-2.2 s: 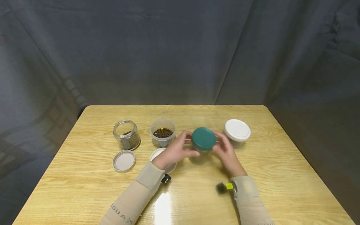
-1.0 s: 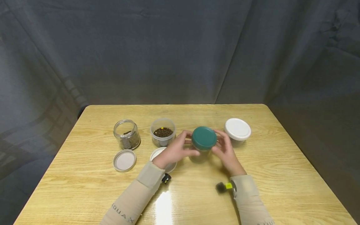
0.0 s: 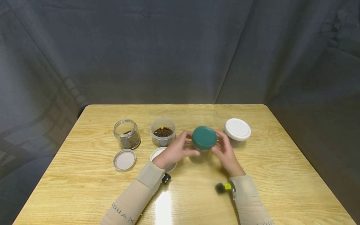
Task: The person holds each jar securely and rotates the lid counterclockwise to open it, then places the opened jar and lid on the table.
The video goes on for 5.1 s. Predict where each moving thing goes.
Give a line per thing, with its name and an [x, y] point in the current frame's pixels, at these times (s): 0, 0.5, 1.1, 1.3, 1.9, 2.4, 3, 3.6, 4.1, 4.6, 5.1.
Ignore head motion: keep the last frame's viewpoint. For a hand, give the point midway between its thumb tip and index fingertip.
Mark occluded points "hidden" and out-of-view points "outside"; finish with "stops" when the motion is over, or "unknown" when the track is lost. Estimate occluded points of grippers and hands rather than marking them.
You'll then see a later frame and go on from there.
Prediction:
green jar lid: [204, 137] [204, 137] [204, 137] [204, 137] [203, 137] [204, 136] [210, 132] [220, 134] [221, 137] [218, 142] [208, 152]
tall glass jar: [201, 152] [201, 152] [202, 152] [202, 152] [201, 152] [201, 150] [202, 145] [202, 144] [200, 140] [200, 132] [200, 130]
left hand: [200, 146] [200, 146] [199, 145] [199, 145] [200, 145] [199, 145] [199, 145] [199, 144] [196, 139] [196, 132] [197, 130]
right hand: [215, 139] [216, 138] [216, 140] [211, 144] [209, 147] [209, 147] [219, 140] [231, 136] [232, 136] [229, 137] [217, 143]

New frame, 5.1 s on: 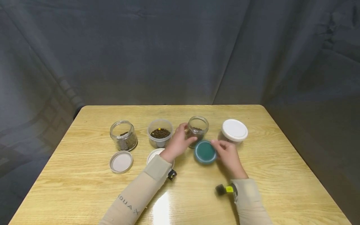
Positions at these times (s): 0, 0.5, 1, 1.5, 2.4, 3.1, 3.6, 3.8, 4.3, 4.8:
green jar lid: [205, 153] [200, 158] [199, 159] [199, 159] [198, 161] [198, 161] [200, 159] stops
left hand: [194, 130] [194, 130] [194, 130] [194, 130] [193, 130] [193, 129] [201, 133] [207, 135] [222, 138] [226, 135]
right hand: [214, 144] [206, 149] [206, 152] [206, 154] [205, 156] [206, 155] [216, 144] [223, 140] [249, 132] [252, 136]

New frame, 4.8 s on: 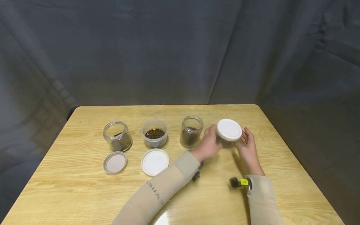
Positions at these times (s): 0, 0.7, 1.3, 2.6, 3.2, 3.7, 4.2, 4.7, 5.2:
white plastic lid: [229, 129] [229, 130] [229, 135] [228, 140] stops
clear plastic tub: [227, 141] [226, 141] [227, 147] [226, 151] stops
left hand: [221, 134] [220, 134] [224, 140] [223, 145] stops
right hand: [246, 135] [237, 138] [237, 144] [240, 144] stops

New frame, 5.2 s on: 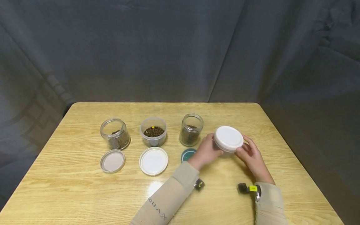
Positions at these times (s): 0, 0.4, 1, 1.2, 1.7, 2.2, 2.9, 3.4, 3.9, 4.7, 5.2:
white plastic lid: [229, 138] [229, 138] [228, 138] [228, 138] [228, 137] [230, 136] [245, 132] [255, 145] [251, 153] [240, 162] [239, 162]
clear plastic tub: [226, 151] [226, 151] [225, 151] [224, 150] [224, 151] [225, 147] [227, 142] [227, 141] [228, 137] [229, 134] [229, 133]
left hand: [223, 144] [222, 144] [224, 143] [223, 143] [223, 142] [222, 143] [222, 142] [222, 141] [223, 139] [223, 135] [223, 134]
right hand: [242, 142] [243, 141] [232, 148] [232, 148] [232, 148] [235, 145] [256, 138] [273, 144] [267, 148] [249, 153] [249, 155]

